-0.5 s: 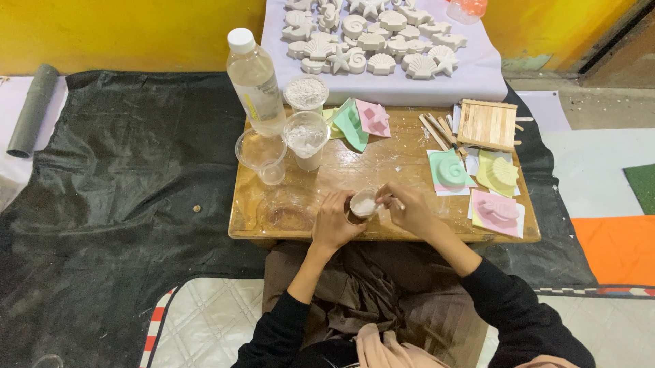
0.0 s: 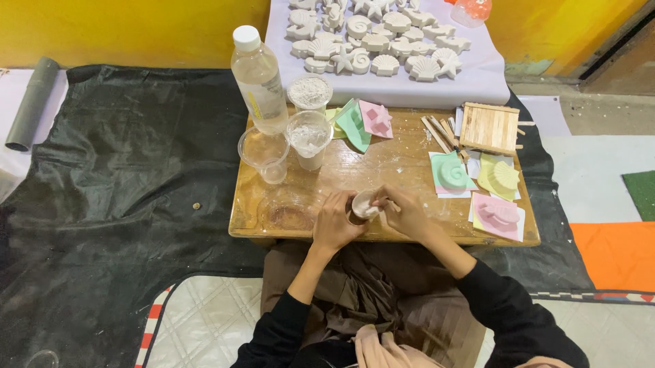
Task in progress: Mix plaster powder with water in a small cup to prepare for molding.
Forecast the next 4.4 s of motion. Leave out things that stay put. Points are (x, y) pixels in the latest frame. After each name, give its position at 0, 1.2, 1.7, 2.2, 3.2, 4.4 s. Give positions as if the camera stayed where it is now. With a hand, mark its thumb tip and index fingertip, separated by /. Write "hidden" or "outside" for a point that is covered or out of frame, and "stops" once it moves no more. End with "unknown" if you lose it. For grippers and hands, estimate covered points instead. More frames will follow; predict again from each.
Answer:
right hand: (376, 198)/(374, 205) (385, 189)/(395, 195) (368, 193)/(371, 194) (366, 198)/(366, 196) (382, 195)/(383, 200) (373, 193)/(380, 200)

